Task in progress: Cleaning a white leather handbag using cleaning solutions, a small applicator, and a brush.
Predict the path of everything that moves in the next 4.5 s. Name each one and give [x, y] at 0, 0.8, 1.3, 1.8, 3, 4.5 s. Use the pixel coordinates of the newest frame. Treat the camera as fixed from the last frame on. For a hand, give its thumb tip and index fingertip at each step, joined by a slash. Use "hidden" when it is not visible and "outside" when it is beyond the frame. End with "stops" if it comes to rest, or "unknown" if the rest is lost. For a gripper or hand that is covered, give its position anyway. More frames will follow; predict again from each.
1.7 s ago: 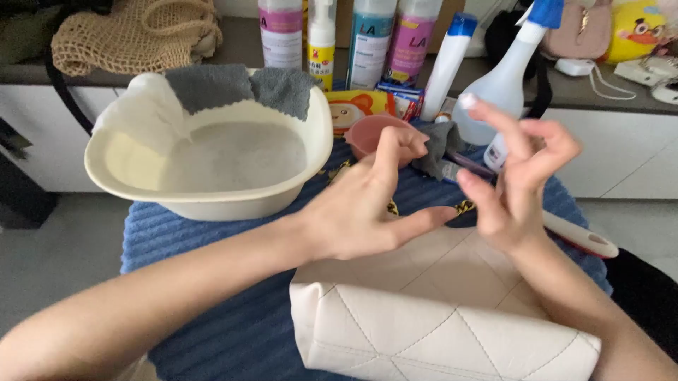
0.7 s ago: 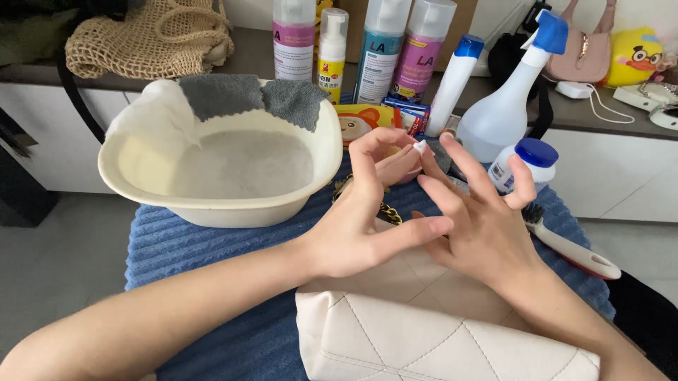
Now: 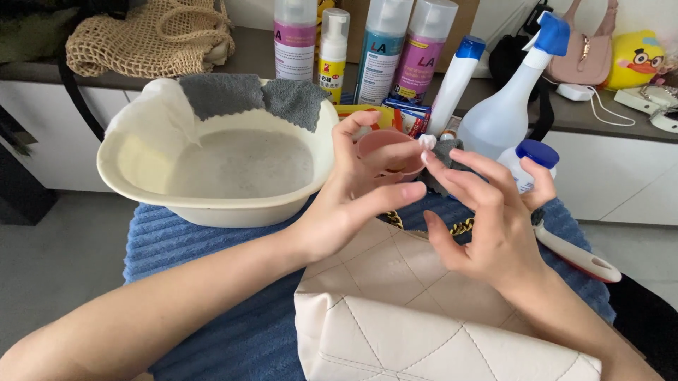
white quilted leather handbag with gold chain: [434, 307] [434, 307] [434, 307] [434, 307] [430, 317] outside
left hand: [411, 192]/[384, 124] [433, 236]/[412, 130] [438, 244]/[411, 128] [448, 246]/[409, 131] [403, 197]/[398, 137] outside
right hand: [436, 203]/[450, 178] [434, 198]/[442, 201] [399, 212]/[394, 175] [409, 240]/[388, 199] [439, 300]/[407, 283] outside/[399, 380]

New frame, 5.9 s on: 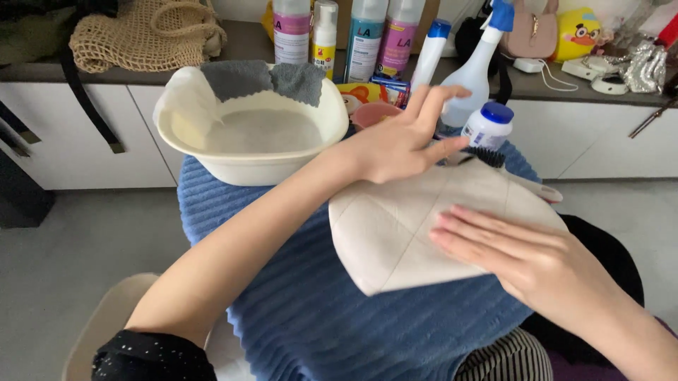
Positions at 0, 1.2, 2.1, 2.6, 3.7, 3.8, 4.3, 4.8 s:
white quilted leather handbag with gold chain: [429, 222] [420, 198] [421, 199] [419, 199] [417, 202] [420, 199] [418, 203] [421, 208]
left hand: [464, 138]/[469, 98] [411, 91]/[409, 74] [407, 93]/[409, 76] [411, 108]/[418, 95] [408, 120]/[419, 102] [408, 120]/[418, 105] [412, 126]/[420, 109] [413, 127]/[419, 111]
right hand: [507, 249]/[436, 232] [429, 169]/[423, 183] [423, 221]/[423, 167] [432, 235]/[424, 185] [454, 210]/[453, 177] [431, 231]/[421, 178] [426, 192]/[413, 154] [427, 155]/[420, 136]

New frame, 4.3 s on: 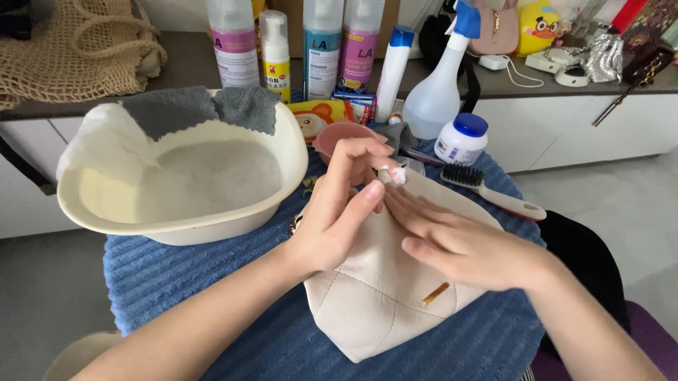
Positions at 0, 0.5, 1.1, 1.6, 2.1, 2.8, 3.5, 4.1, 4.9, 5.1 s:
white quilted leather handbag with gold chain: [394, 267] [398, 267] [402, 273] [404, 276] [413, 274] [402, 275] stops
left hand: [378, 184]/[386, 156] [379, 186]/[385, 160] [372, 183]/[385, 151] [379, 186]/[387, 160] [378, 187]/[384, 162] [378, 188]/[385, 160] [383, 192]/[389, 165] [378, 163]/[389, 148] [352, 146]/[389, 134] [348, 140]/[386, 130]
right hand: [403, 244]/[383, 193] [400, 195]/[391, 166] [395, 198]/[397, 182] [435, 249]/[420, 254] [442, 353]/[388, 294] [461, 301]/[440, 275] [425, 253]/[452, 241] [428, 334]/[426, 262] [290, 356]/[287, 263] [301, 378]/[281, 266]

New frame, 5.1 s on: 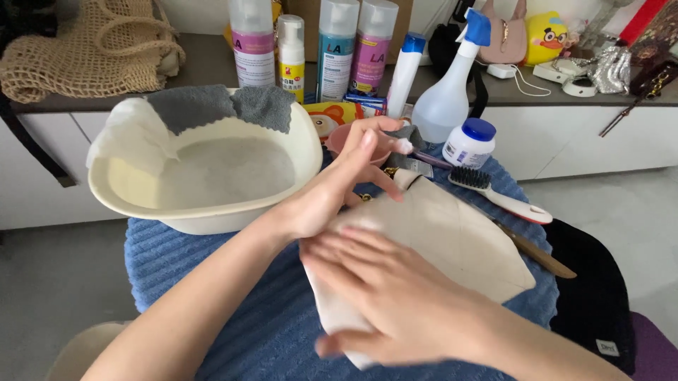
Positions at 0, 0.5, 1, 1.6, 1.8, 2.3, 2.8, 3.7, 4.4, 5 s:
white quilted leather handbag with gold chain: [413, 259] [401, 280] [400, 271] [405, 276] [405, 280] [408, 273] [415, 273] [412, 280] [413, 277] [417, 278]
left hand: [368, 132]/[401, 128] [370, 141]/[415, 138] [372, 143]/[410, 140] [395, 172]/[412, 149] [395, 172]/[412, 153] [373, 148]/[404, 134] [369, 143]/[400, 132] [405, 188]/[420, 160] [409, 193]/[427, 171] [412, 198]/[429, 175]
right hand: [319, 350]/[298, 252] [442, 205]/[442, 190] [433, 330]/[406, 307] [390, 350]/[385, 269] outside/[372, 353] [344, 363]/[337, 258] [282, 316]/[309, 267] outside/[422, 332] [429, 271]/[428, 231] [486, 292]/[475, 255]

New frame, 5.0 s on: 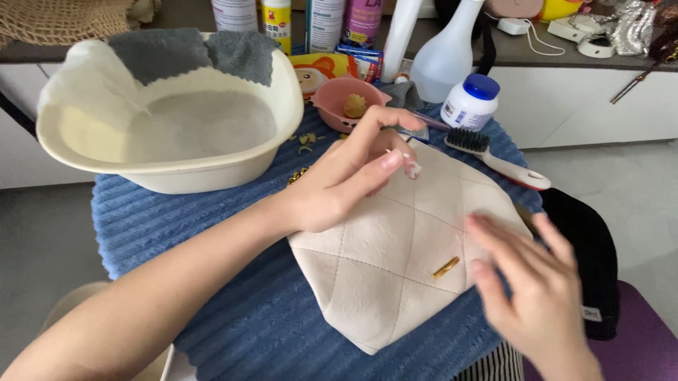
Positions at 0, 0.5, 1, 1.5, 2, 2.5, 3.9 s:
left hand: [398, 155]/[420, 130] [401, 156]/[422, 132] [401, 157]/[423, 130] [402, 158]/[422, 131] [405, 162]/[423, 135] [403, 165]/[419, 138] [403, 168]/[422, 135]
right hand: [477, 260]/[468, 220] [431, 304]/[438, 235] [415, 332]/[424, 248] [434, 309]/[451, 232] [440, 292]/[456, 229] [491, 249]/[505, 215] [459, 245]/[462, 200]

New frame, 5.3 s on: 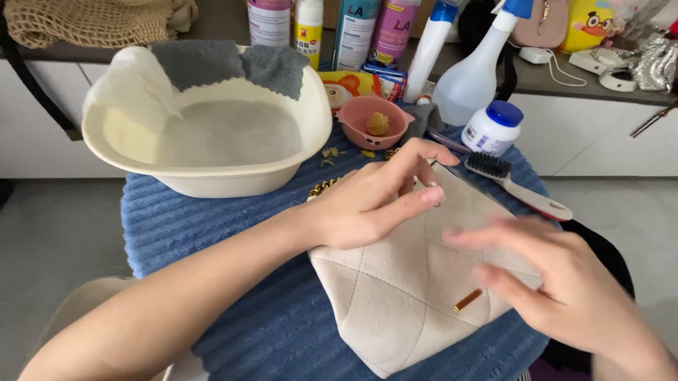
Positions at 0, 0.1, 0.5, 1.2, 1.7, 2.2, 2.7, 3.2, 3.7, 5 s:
white quilted leather handbag with gold chain: [418, 265] [419, 265] [419, 265] [422, 268] [419, 266] [421, 267] [440, 279] [490, 343] outside [460, 280]
left hand: [435, 191]/[453, 161] [436, 191]/[451, 161] [434, 191]/[452, 161] [436, 195]/[452, 164] [434, 192]/[451, 164] [438, 192]/[453, 164] [453, 197]/[454, 163] [375, 289]/[359, 221] outside/[346, 329] outside/[401, 319]
right hand: [476, 264]/[448, 239] [473, 253]/[463, 234] [485, 252]/[470, 242] [473, 275]/[449, 266] [526, 275]/[458, 276] [506, 246]/[475, 213] [493, 331]/[468, 217] outside/[464, 274] outside/[632, 374] [527, 308]/[657, 248]

